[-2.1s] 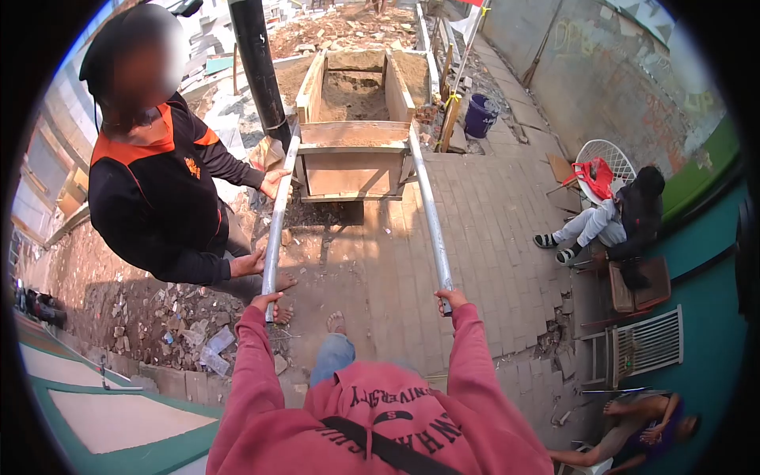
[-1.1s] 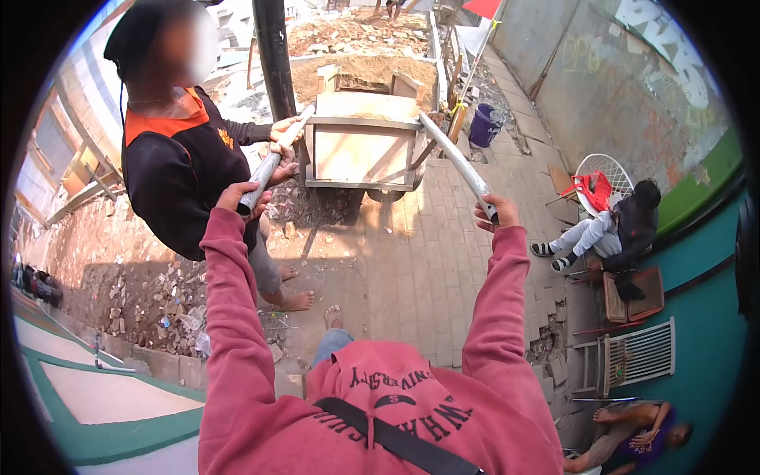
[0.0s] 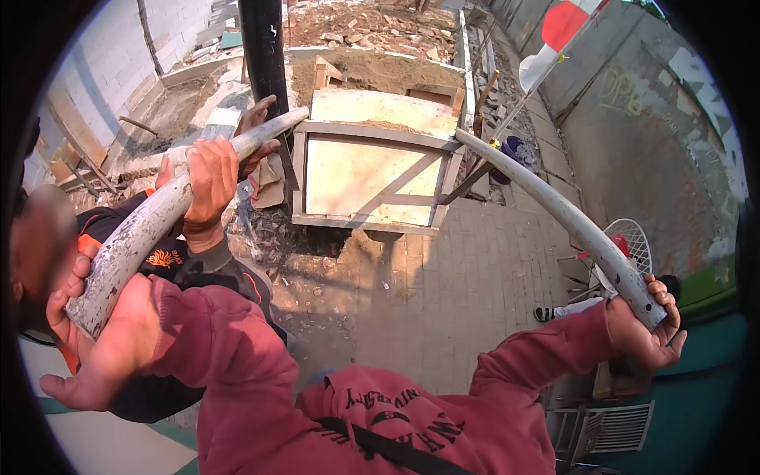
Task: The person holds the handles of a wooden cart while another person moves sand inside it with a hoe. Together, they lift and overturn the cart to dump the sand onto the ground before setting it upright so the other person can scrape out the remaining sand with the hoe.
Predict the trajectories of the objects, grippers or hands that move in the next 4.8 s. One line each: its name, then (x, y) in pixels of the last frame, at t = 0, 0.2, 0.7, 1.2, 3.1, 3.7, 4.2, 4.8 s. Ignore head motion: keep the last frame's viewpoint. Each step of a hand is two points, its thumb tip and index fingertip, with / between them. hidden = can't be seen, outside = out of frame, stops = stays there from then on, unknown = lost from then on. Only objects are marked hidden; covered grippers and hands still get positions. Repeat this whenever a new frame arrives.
wooden cart with metal handles: (374, 154) (428, 119) (420, 128) (405, 104) hidden hidden (415, 67) (413, 48)
left hand: (60, 375)/(64, 296) (92, 153)/(151, 92) (413, 287)/(384, 251) (422, 138)/(396, 108) unknown
right hand: (682, 333)/(670, 303) (704, 172)/(692, 153) (504, 209)/(506, 202) (430, 218)/(433, 209) unknown

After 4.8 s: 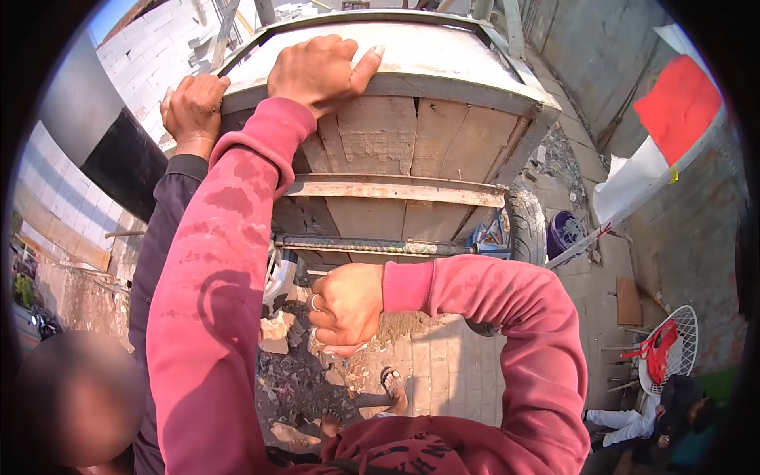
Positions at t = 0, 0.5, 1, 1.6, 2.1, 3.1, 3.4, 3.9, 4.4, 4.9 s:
wooden cart with metal handles: (386, 142) (363, 134) (358, 150) (360, 165) (370, 159) (353, 200) (370, 246) hidden hidden outside
left hand: (375, 53)/(340, 65) (368, 45)/(344, 44) (369, 51)/(344, 50) (229, 83)/(228, 77) (359, 59)/(338, 53) (363, 284)/(339, 278) (275, 303)/(216, 282) unknown
right hand: (327, 318)/(344, 298) (332, 215)/(354, 201) (329, 337)/(343, 315) (340, 305)/(355, 294) (374, 234)/(393, 240) (513, 273)/(539, 247) (517, 328)/(562, 313) unknown

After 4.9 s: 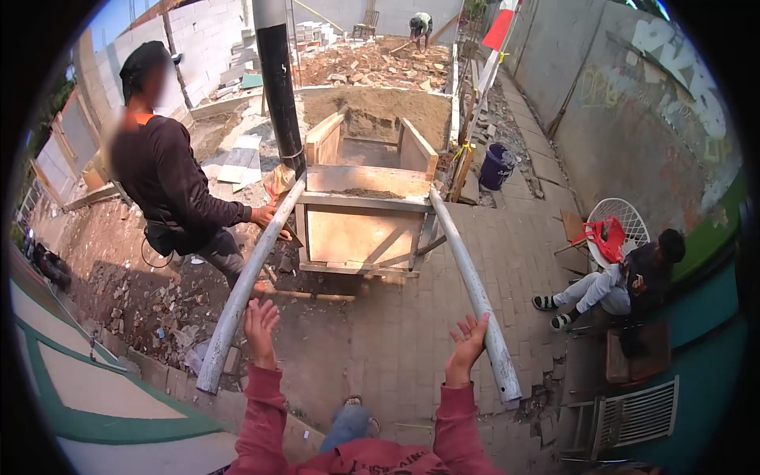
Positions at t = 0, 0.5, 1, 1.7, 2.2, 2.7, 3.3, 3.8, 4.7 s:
wooden cart with metal handles: (363, 202) (361, 204) (361, 230) (356, 270) (354, 269) (349, 287) (356, 266) (357, 278) (368, 255)
left hand: (251, 306)/(260, 299) (245, 341)/(233, 312) (269, 423)/(258, 416) outside outside (297, 456)/(290, 458) (302, 473)/(288, 458) outside (311, 465)/(298, 458)
right hand: (482, 318)/(473, 314) (477, 367)/(509, 333) (462, 434)/(483, 421) outside outside (467, 450)/(478, 442) (505, 441)/(523, 417) (508, 458)/(518, 446) (480, 444)/(492, 437)

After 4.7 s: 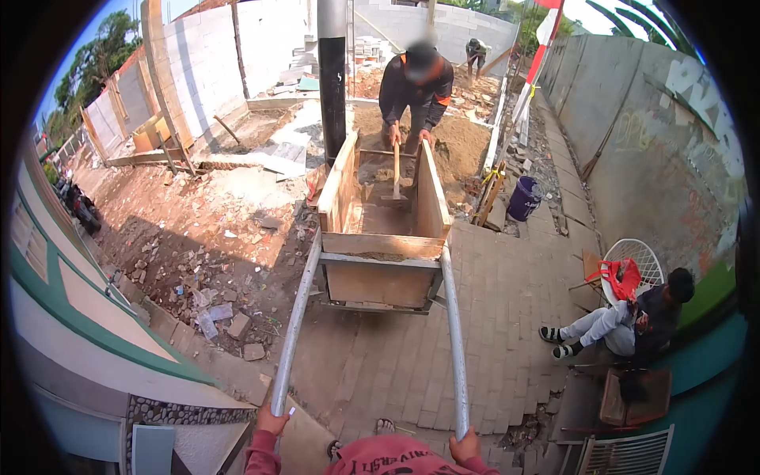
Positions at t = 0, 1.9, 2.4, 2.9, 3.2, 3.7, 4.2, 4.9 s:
wooden cart with metal handles: (382, 234) (376, 248) (377, 248) (377, 247) (382, 249) (384, 254) (386, 252) (388, 248)
left hand: (286, 416)/(276, 408) (302, 440)/(292, 440) unknown

